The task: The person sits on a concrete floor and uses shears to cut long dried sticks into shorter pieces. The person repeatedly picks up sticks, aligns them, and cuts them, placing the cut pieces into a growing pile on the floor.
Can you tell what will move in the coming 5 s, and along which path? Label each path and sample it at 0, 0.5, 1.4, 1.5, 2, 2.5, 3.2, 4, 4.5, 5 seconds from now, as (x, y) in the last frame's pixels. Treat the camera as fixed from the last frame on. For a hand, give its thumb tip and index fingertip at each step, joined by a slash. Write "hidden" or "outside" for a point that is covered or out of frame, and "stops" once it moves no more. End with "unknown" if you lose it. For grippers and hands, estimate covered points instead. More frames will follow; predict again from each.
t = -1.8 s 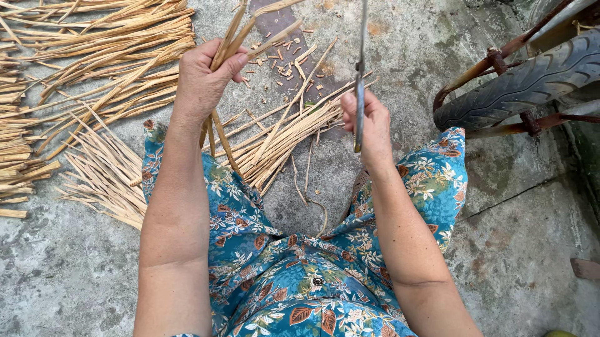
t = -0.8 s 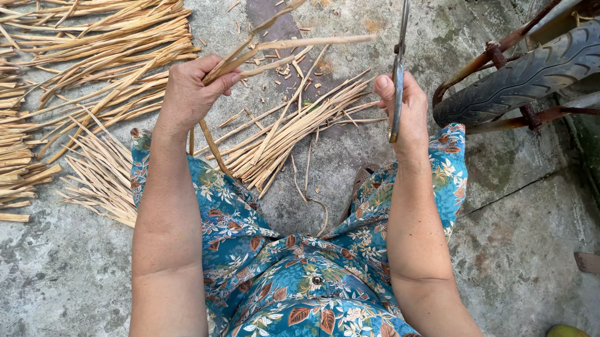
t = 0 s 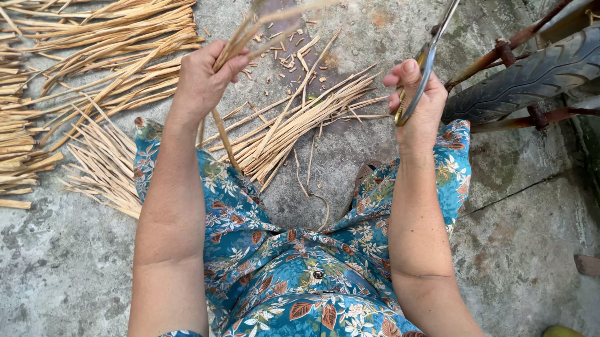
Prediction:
metal shears: (428, 51) (301, 75) (392, 43) (392, 42) (412, 76) (402, 86) (437, 89) (445, 78) (449, 55) (452, 47)
bunch of dried sticks: (223, 61) (271, 80) (315, 69) (297, 59) (117, 184) (143, 212) hidden hidden hidden hidden
left hand: (247, 62)/(245, 62) (256, 18)/(268, 29) (324, 76)/(330, 77) (307, 59)/(314, 64) (93, 155)/(92, 156) (188, 236)/(168, 242) (172, 156)/(169, 144) (260, 129)/(254, 120) (271, 145)/(260, 140) (263, 129)/(262, 127)
right hand: (405, 64)/(395, 74) (282, 117)/(290, 95) (370, 55)/(361, 57) (369, 57)/(361, 58) (404, 56)/(393, 62) (407, 71)/(394, 72) (433, 87)/(424, 94) (432, 90)/(426, 93) (424, 79)/(417, 79) (424, 75)/(415, 75)

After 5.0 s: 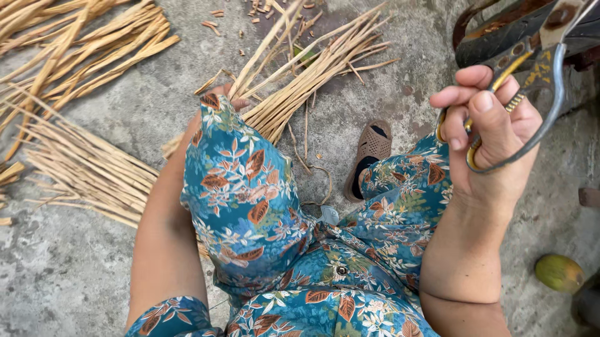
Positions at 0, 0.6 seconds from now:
metal shears: (544, 51) (538, 70)
bunch of dried sticks: (242, 84) (166, 43)
left hand: (247, 111)/(245, 106) (198, 67)/(186, 39)

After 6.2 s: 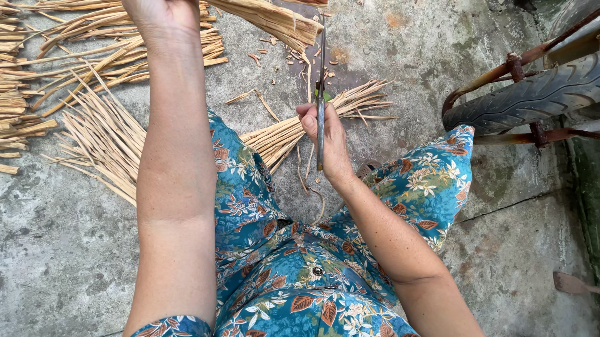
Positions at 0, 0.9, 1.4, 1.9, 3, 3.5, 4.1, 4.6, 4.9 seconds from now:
metal shears: (321, 92) (326, 78) (339, 77) (394, 55) (313, 121) (387, 76) (394, 78) (384, 77) (405, 74)
bunch of dried sticks: hidden hidden hidden (255, 22) (237, 33) (245, 23) (260, 29) (258, 31) (252, 26)
right hand: (306, 116)/(307, 118) (313, 103)/(302, 105) (331, 98)/(319, 121) (346, 80)/(364, 79) (293, 136)/(311, 134) (359, 97)/(370, 95) (365, 97)/(376, 103) (357, 98)/(369, 107) (374, 93)/(376, 104)

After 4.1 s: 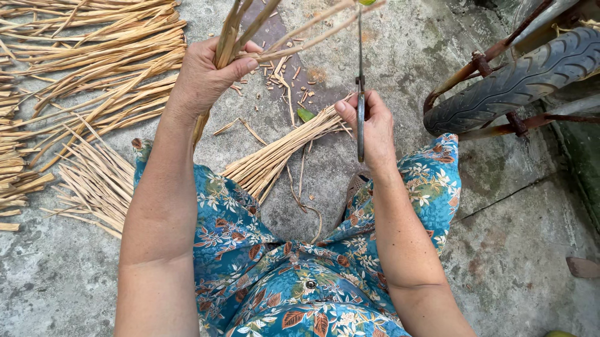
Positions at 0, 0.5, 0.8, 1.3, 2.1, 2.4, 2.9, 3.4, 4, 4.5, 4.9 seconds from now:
metal shears: (361, 82) (351, 82) (369, 77) (365, 75) (382, 75) (379, 72) (359, 80) (364, 76) (385, 76) (385, 73) (376, 70)
bunch of dried sticks: (223, 58) (221, 60) (215, 57) (222, 65) (219, 80) (223, 79) (223, 76) (231, 86) (221, 83) (222, 84) (217, 62)
left hand: (256, 64)/(256, 52) (255, 68)/(256, 58) (249, 62)/(248, 51) (252, 80)/(254, 69) (244, 93)/(246, 80) (246, 94)/(247, 82) (244, 86)/(242, 76) (249, 94)/(243, 85) (241, 92)/(238, 81) (242, 93)/(239, 84) (248, 59)/(244, 57)
right hand: (335, 105)/(349, 109) (329, 106)/(343, 113) (342, 99)/(348, 109) (343, 96)/(349, 103) (355, 97)/(366, 98) (356, 96)/(361, 103) (339, 104)/(353, 107) (343, 99)/(349, 108) (363, 94)/(368, 100) (367, 92)/(368, 105) (356, 90)/(347, 92)

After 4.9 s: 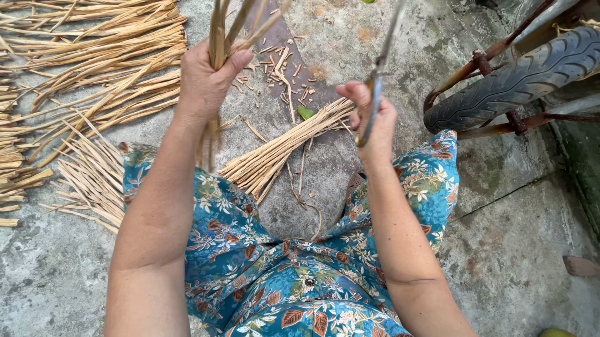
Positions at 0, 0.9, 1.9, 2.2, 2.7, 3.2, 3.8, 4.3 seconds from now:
metal shears: (378, 67) (376, 70) (384, 74) (375, 84) (384, 85) (403, 60) (419, 57) (434, 70)
bunch of dried sticks: (217, 58) (351, 78) (162, 204) (128, 226) hidden hidden hidden hidden
bunch of dried sticks: hidden hidden hidden hidden hidden hidden (277, 139) (236, 96)
left hand: (249, 54)/(244, 53) (336, 121)/(324, 58) unknown
right hand: (357, 87)/(349, 89) (345, 68)/(347, 69) (382, 60)/(368, 72) (374, 69)/(363, 77) (385, 79)/(369, 87) (387, 84)/(374, 89) (399, 80)/(384, 85) (411, 78)/(396, 75)

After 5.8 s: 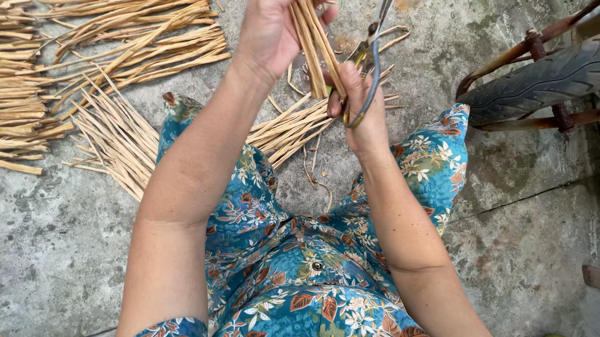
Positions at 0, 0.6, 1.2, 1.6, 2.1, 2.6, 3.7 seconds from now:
metal shears: (370, 47) (300, 107) (328, 99) (391, 46) (406, 41) (412, 45) (415, 49)
bunch of dried sticks: (305, 19) outside (227, 5) outside (225, 10) (219, 11) (261, 38)
right hand: (345, 65)/(328, 74) (291, 129)/(294, 126) (323, 120)/(335, 123) (381, 82)/(378, 78) (396, 76)/(385, 86) (399, 78)/(390, 83) (392, 81)/(396, 76)

